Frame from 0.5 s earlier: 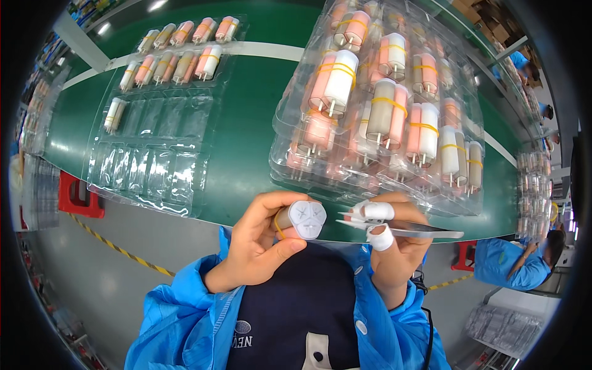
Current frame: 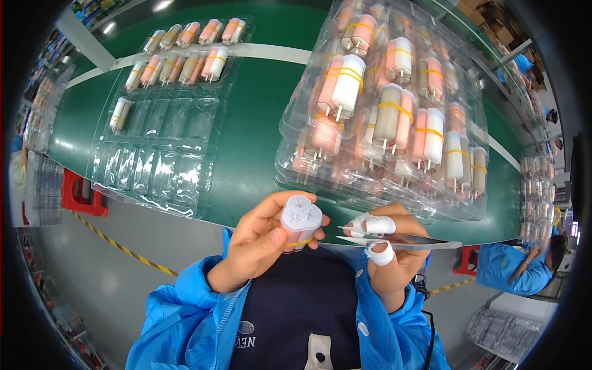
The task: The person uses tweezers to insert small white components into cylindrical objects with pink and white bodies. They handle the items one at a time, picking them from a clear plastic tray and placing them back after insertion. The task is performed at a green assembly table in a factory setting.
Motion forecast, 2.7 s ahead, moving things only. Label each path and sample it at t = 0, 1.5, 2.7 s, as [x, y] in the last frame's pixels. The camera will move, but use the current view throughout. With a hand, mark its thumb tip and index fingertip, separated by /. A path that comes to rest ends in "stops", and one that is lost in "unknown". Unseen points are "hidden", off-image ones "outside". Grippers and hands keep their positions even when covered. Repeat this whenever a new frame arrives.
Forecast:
rubber-banded bundle of cylinders: [300, 222] [306, 229] [285, 218]
metal tweezers: [400, 242] [381, 245] [501, 245]
left hand: [284, 232]/[307, 195] [313, 246]/[313, 211] [289, 248]/[288, 186]
right hand: [360, 247]/[367, 221] [336, 242]/[343, 223] [500, 242]/[501, 224]

